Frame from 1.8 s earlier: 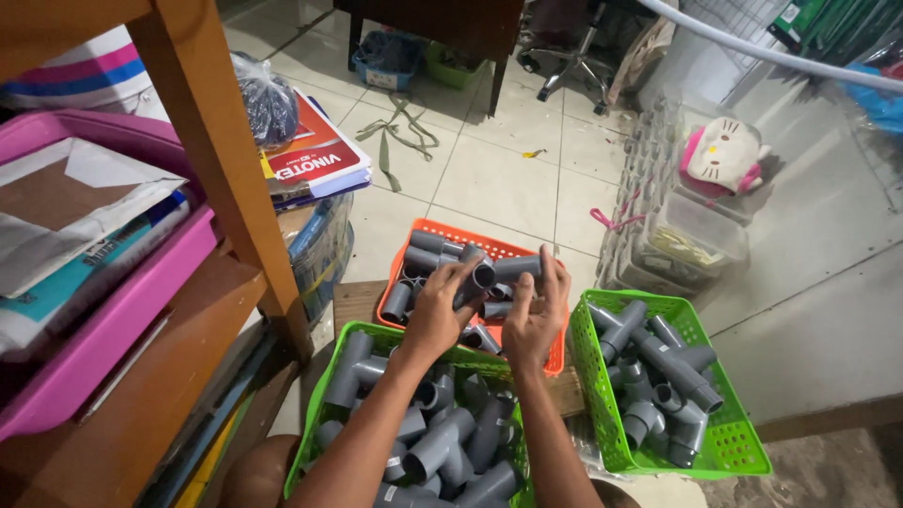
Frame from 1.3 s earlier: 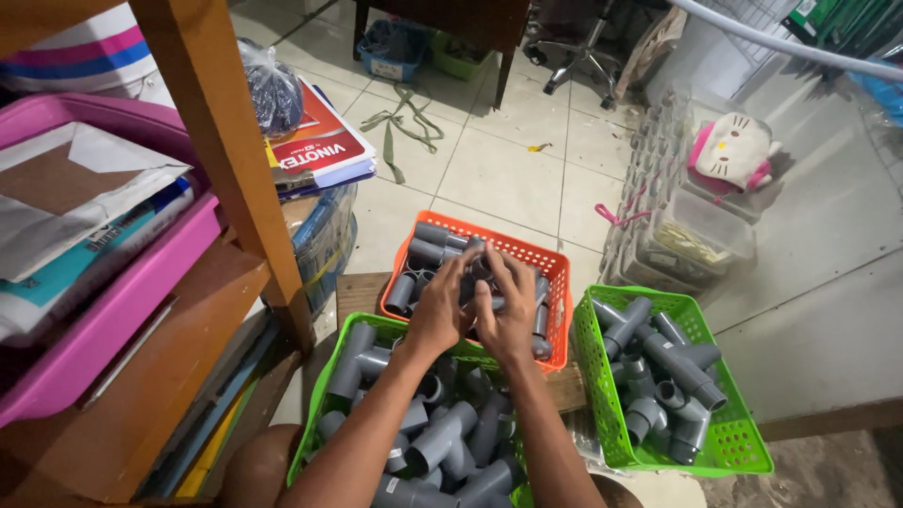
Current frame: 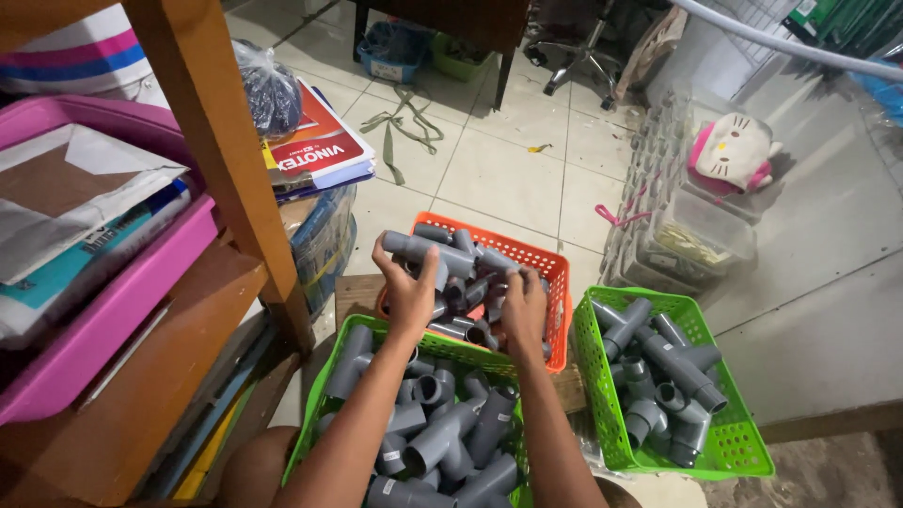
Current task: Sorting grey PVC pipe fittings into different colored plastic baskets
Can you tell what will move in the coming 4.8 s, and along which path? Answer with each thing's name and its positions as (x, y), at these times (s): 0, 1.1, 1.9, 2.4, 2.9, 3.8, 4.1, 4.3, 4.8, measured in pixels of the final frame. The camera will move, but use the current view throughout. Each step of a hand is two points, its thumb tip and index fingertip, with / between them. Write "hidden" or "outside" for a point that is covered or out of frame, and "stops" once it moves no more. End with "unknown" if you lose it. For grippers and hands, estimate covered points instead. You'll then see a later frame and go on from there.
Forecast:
grey PVC tee fitting: (435, 258) (479, 272) (435, 252) (445, 255) (450, 257) (488, 263) (507, 263) (529, 269) (706, 316)
short grey PVC pipe piece: (498, 262) (519, 255) (441, 303) hidden hidden hidden hidden hidden hidden
short grey PVC pipe piece: hidden hidden (502, 283) (518, 268) (486, 268) hidden hidden hidden hidden
left hand: (434, 249)/(385, 235) (476, 274)/(471, 252) (439, 251)/(420, 218) (454, 262)/(428, 223) (457, 262)/(430, 219) (472, 275)/(483, 240) (469, 272)/(488, 248) (469, 269)/(483, 249) (470, 272)/(477, 256)
right hand: (513, 271)/(512, 267) (525, 272)/(540, 256) (477, 302)/(487, 284) (528, 273)/(533, 272) (497, 276)/(493, 245) (464, 300)/(500, 248) (479, 293)/(520, 249) (498, 295)/(542, 256) (680, 352)/(724, 311)

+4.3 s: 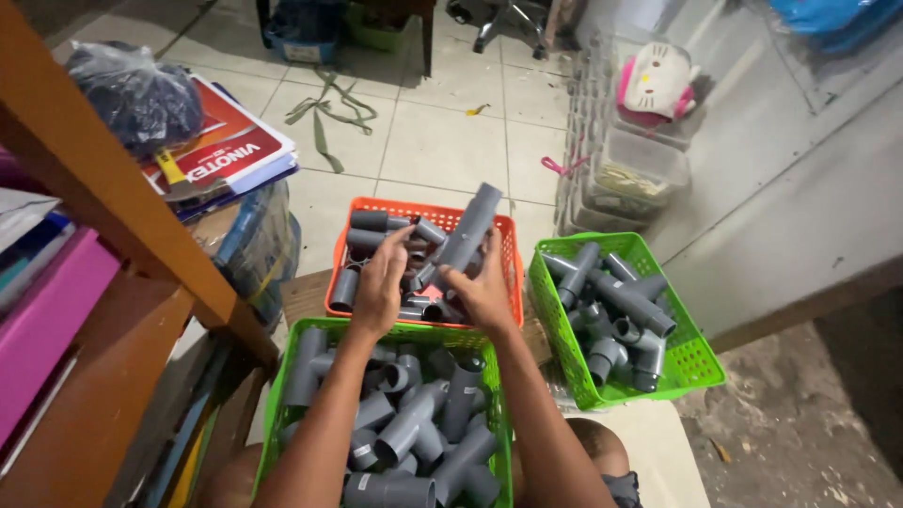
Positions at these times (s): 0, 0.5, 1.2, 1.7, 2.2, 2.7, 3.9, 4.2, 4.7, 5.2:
grey PVC tee fitting: (467, 237) (644, 250) (614, 278) stops
grey PVC tee fitting: (411, 423) (411, 423) (411, 423) (399, 433) (441, 290) (417, 236) (396, 237) (408, 242) (390, 239) (392, 237)
short grey PVC pipe piece: hidden hidden hidden hidden hidden (451, 265) (444, 242) (448, 244) (414, 215) (393, 201)
left hand: (402, 249)/(416, 226) (406, 252)/(413, 233) (408, 253)/(411, 233) (400, 249)/(407, 234) (396, 245)/(419, 246) (392, 244)/(393, 233) (402, 243)/(384, 231) (418, 254)/(401, 240) (396, 238)/(363, 225) (386, 238)/(368, 224)
right hand: (442, 269)/(481, 220) (626, 288)/(662, 241) (537, 331)/(550, 281) (410, 452)/(379, 419) (451, 276)/(454, 252) (451, 264)/(452, 243) (464, 245)/(462, 225) (469, 243)/(466, 218) (400, 281)/(418, 239) (446, 259)/(443, 230)

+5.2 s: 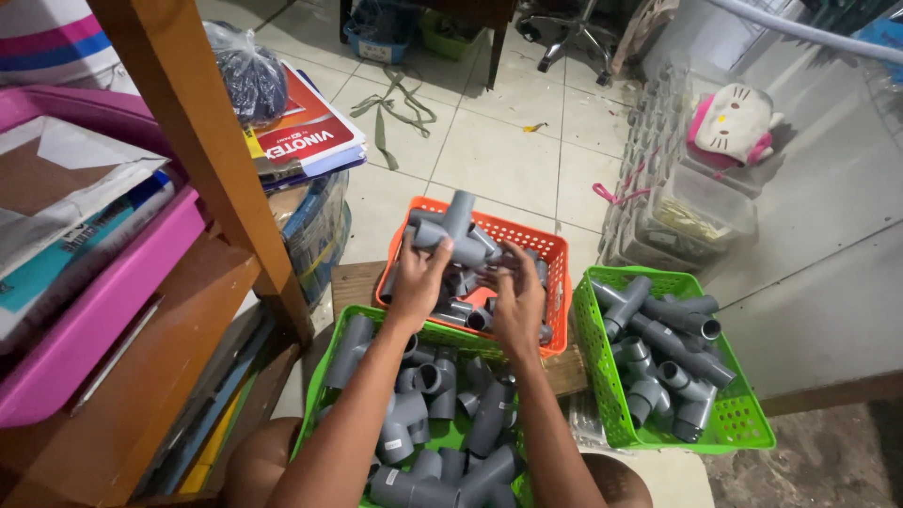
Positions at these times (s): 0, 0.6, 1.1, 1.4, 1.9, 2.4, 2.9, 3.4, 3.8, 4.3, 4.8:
grey PVC tee fitting: (450, 240) (444, 236) (443, 234) (435, 231) (452, 239) (435, 235) (431, 235) (442, 236) (465, 249) (491, 273) (496, 279)
short grey PVC pipe piece: (461, 205) (451, 199) (449, 198) (440, 195) (463, 202) (456, 210) (468, 231) (481, 243) (496, 268) hidden hidden
short grey PVC pipe piece: hidden hidden (447, 313) (491, 269) (491, 259) (470, 263) (444, 277) (442, 281) (451, 292) hidden hidden
short grey PVC pipe piece: hidden hidden hidden hidden hidden hidden hidden hidden (525, 265) (540, 255) (546, 261)
left hand: (449, 240)/(432, 223) (442, 234)/(431, 229) (437, 231)/(428, 230) (429, 228)/(419, 227) (452, 242)/(431, 220) (453, 237)/(436, 220) (432, 233)/(436, 232) (443, 239)/(450, 239) (465, 254)/(467, 255) (493, 297)/(495, 269) (494, 305)/(500, 278)
right hand: (504, 270)/(505, 241) (446, 306)/(454, 301) (443, 315)/(449, 301) (494, 267)/(497, 258) (514, 264)/(511, 252) (494, 274)/(489, 242) (454, 306)/(460, 298) (466, 303)/(470, 285) (519, 267)/(527, 253) (556, 267)/(557, 248) (566, 273)/(566, 244)

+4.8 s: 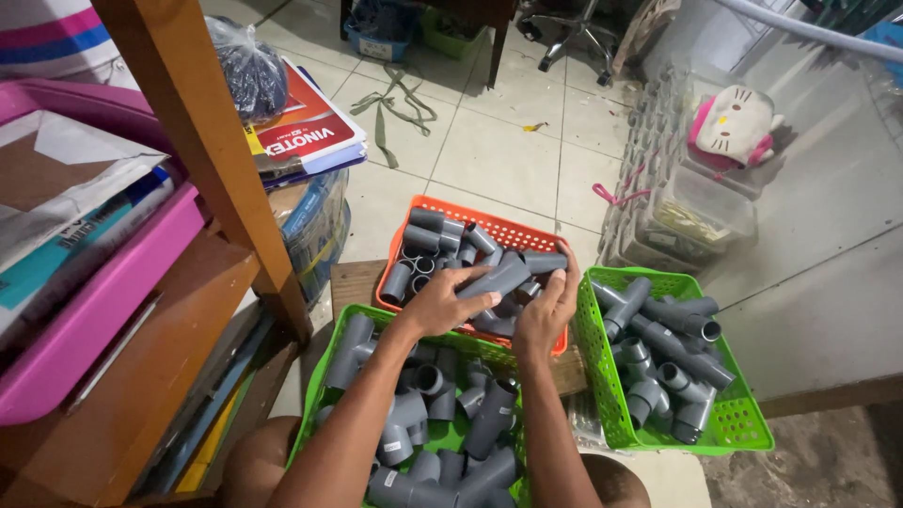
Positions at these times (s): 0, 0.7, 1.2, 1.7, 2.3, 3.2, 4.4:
grey PVC tee fitting: (495, 279) (497, 290) (501, 285) (437, 241) (430, 240) (455, 248) (423, 226)
short grey PVC pipe piece: (545, 262) (547, 274) (533, 267) (435, 194) (418, 197) (461, 209) (421, 187)
short grey PVC pipe piece: hidden hidden hidden hidden (458, 307) (491, 266) (464, 228)
left hand: (494, 306)/(499, 279) (497, 304)/(504, 280) (498, 300)/(502, 282) (428, 236)/(452, 248) (423, 227)/(448, 244) (456, 246)/(461, 246) (433, 234)/(429, 228)
right hand: (564, 274)/(565, 245) (563, 275)/(561, 246) (545, 275)/(540, 235) (465, 294)/(465, 289) (455, 307)/(459, 306) (512, 266)/(499, 259) (539, 242)/(529, 217)

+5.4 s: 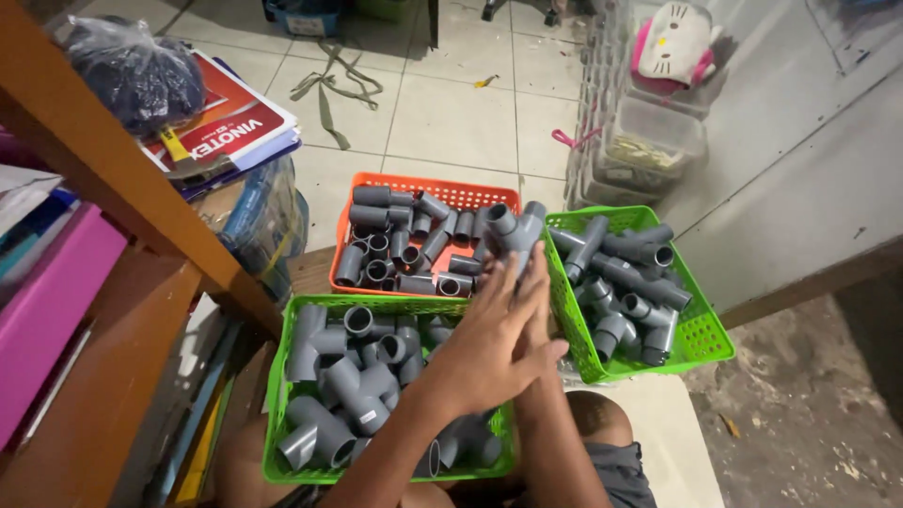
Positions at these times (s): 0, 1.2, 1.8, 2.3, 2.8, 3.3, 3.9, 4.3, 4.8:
grey PVC tee fitting: (518, 234) (622, 312) stops
grey PVC tee fitting with white label: (450, 377) (450, 377) (448, 376) (444, 368) (395, 281) (368, 232) (363, 230) (374, 235) (373, 241)
short grey PVC pipe piece: hidden hidden hidden hidden hidden hidden (423, 256) (430, 232) (413, 238)
left hand: (570, 350)/(548, 277) (378, 432)/(367, 374) (378, 426)/(373, 382) (400, 422)/(394, 368) (415, 307)/(392, 251) (381, 234)/(361, 228) (378, 233)/(365, 237) (388, 236)/(367, 224) (397, 240)/(381, 228)
right hand: (531, 282)/(534, 247) (543, 353)/(545, 322) (453, 401)/(455, 350) (455, 379)/(467, 363) (438, 271)/(439, 255) (410, 265)/(405, 249) (410, 269)/(414, 257) (452, 227)/(443, 219) (431, 234)/(416, 207)

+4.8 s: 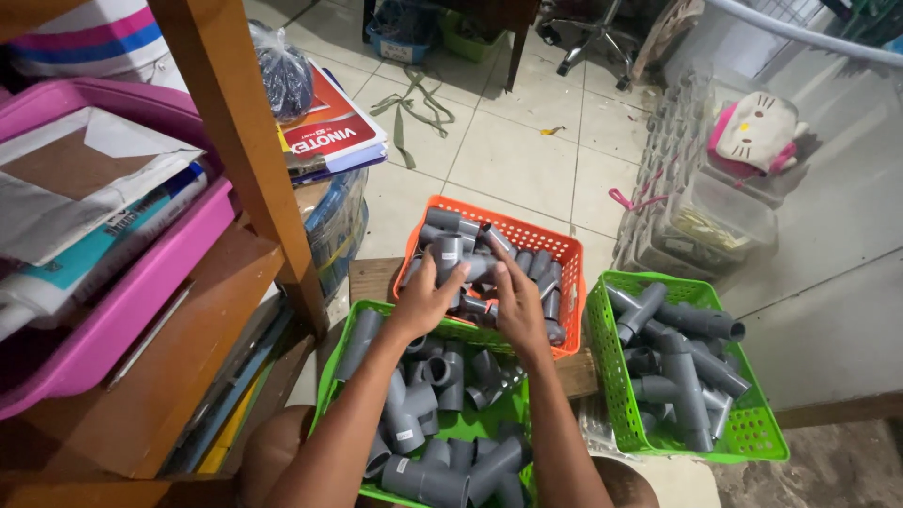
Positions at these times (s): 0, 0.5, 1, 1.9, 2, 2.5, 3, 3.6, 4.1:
grey PVC tee fitting with white label: (450, 261) (455, 262) (454, 255) (445, 264) (444, 263) (444, 271) (448, 273) (452, 283) (451, 288)
short grey PVC pipe piece: hidden hidden hidden hidden hidden (465, 296) (503, 260) (503, 274) (486, 286)
left hand: (471, 265)/(454, 250) (470, 271)/(440, 224) (480, 269)/(454, 230) (428, 237)/(428, 233) (424, 236)/(427, 233) (417, 234)/(430, 232) (433, 244)/(443, 244) (432, 244)/(450, 252) (443, 256)/(446, 237)
right hand: (503, 265)/(493, 237) (470, 280)/(498, 240) (499, 271)/(502, 230) (428, 308)/(441, 299) (423, 306)/(440, 296) (444, 310)/(452, 305) (521, 265)/(514, 251) (528, 262)/(505, 266) (510, 265)/(485, 251)

